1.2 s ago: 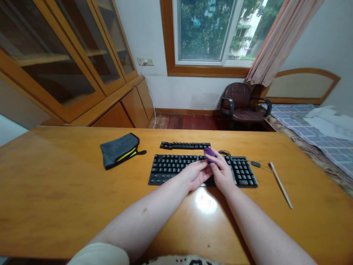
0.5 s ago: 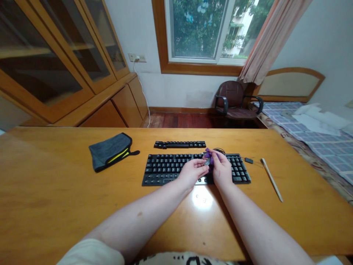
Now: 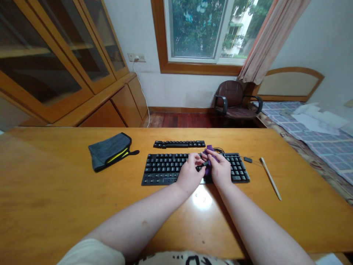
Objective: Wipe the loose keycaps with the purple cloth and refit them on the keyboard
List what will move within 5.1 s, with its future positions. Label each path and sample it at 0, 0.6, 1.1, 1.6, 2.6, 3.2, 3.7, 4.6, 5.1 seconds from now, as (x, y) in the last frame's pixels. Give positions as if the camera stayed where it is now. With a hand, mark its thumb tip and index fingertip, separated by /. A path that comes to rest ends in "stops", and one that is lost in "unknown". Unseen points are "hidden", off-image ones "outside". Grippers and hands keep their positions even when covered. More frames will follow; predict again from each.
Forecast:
purple cloth: (209, 158) (212, 157) (209, 160) (207, 158) (214, 156) (214, 172) (217, 173) hidden hidden
wide black keycap: (205, 164) (205, 157) (204, 158) (202, 158) (204, 156) (206, 163) (207, 161) (207, 165) (207, 165)
left hand: (203, 167)/(201, 158) (203, 160)/(202, 155) (205, 162)/(204, 155) (202, 164)/(201, 155) (200, 158)/(199, 154) (208, 167)/(207, 164) (201, 162)/(205, 160) (204, 172)/(206, 171) (206, 175)/(208, 171)
right hand: (209, 155)/(206, 151) (219, 152)/(214, 143) (212, 153)/(208, 146) (212, 155)/(205, 147) (218, 152)/(211, 151) (210, 167)/(206, 164) (213, 166)/(211, 165) (209, 170)/(208, 171) (212, 169)/(209, 170)

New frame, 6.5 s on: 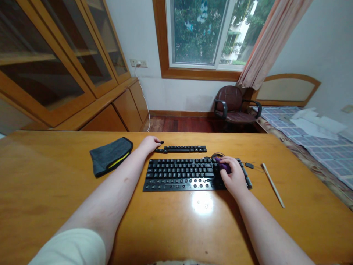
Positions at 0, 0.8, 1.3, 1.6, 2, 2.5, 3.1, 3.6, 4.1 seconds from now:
purple cloth: (223, 166) (206, 178) (193, 187) (199, 184) (199, 183) (198, 182) (193, 186) (196, 182) (200, 180)
wide black keycap: (161, 142) (183, 173) (188, 181) (191, 185) (192, 178) (193, 183) (187, 181) (190, 177) (169, 173)
left hand: (161, 145)/(161, 144) (181, 177)/(181, 172) (188, 186)/(191, 185) (189, 186)/(191, 183) (192, 184)/(186, 176) (192, 186)/(182, 181) (185, 184)/(184, 170) (189, 182)/(190, 174) (168, 178)/(169, 171)

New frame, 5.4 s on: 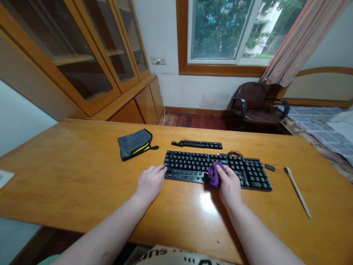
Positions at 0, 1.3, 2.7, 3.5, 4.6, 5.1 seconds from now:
purple cloth: (215, 174) (213, 174) (206, 175) (206, 179) (211, 174) (211, 174)
small black keycap: (181, 141) (181, 140) (202, 171) hidden (191, 171) (173, 170)
left hand: (163, 173)/(167, 168) (182, 141)/(181, 141) (201, 174)/(204, 169) (199, 178)/(203, 164) (192, 175)/(196, 170) (172, 171)/(175, 167)
right hand: (218, 166)/(214, 164) (215, 167)/(213, 165) (206, 175)/(205, 169) (204, 175)/(202, 170) (217, 166)/(214, 164) (217, 166)/(214, 165)

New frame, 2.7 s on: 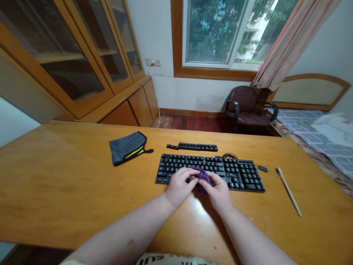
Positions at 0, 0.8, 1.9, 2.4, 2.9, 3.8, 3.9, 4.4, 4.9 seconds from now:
small black keycap: (197, 174) hidden (187, 175) (168, 174) stops
left hand: (197, 178)/(200, 173) (195, 182)/(198, 168) (188, 180)/(192, 174) (167, 176)/(170, 171) (169, 176)/(171, 173) (172, 176)/(172, 177) (172, 167)/(173, 168) (180, 142)/(180, 142) (182, 139)/(181, 138)
right hand: (202, 179)/(201, 172) (200, 179)/(198, 173) (213, 169)/(210, 167) stops

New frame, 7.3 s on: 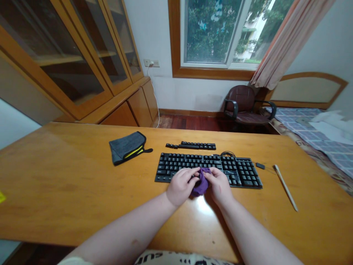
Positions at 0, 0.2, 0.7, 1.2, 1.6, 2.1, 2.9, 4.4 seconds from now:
small black keycap: hidden hidden (196, 171) (176, 166) (173, 173) (173, 173) hidden hidden
left hand: (197, 178)/(201, 169) (196, 175)/(200, 168) (196, 175)/(195, 168) (176, 169)/(179, 164) (172, 174)/(174, 170) (172, 175)/(174, 171) (178, 179)/(175, 179) (187, 141)/(189, 139)
right hand: (204, 173)/(204, 173) (203, 173)/(204, 172) (207, 169)/(208, 167) stops

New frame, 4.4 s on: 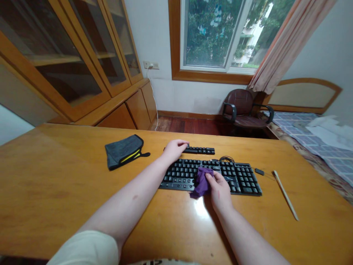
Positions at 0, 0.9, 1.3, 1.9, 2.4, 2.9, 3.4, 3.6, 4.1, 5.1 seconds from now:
purple cloth: (202, 183) (200, 185) (204, 188) (203, 187) (205, 185) (209, 180) stops
small black keycap: (187, 144) (195, 165) (201, 178) (201, 178) (201, 178) (187, 170) (174, 179) hidden hidden hidden
left hand: (186, 145)/(188, 144) (198, 179)/(203, 170) (201, 180)/(203, 172) (199, 182)/(203, 178) (200, 182)/(203, 176) (185, 173)/(190, 167) (174, 181)/(177, 176) (174, 181)/(177, 176) (174, 182)/(178, 178) (174, 181)/(178, 179)
right hand: (207, 173)/(205, 171) (201, 180)/(200, 173) (207, 175)/(204, 171) (203, 179)/(204, 181) (209, 175)/(211, 178) (216, 172)/(216, 173) stops

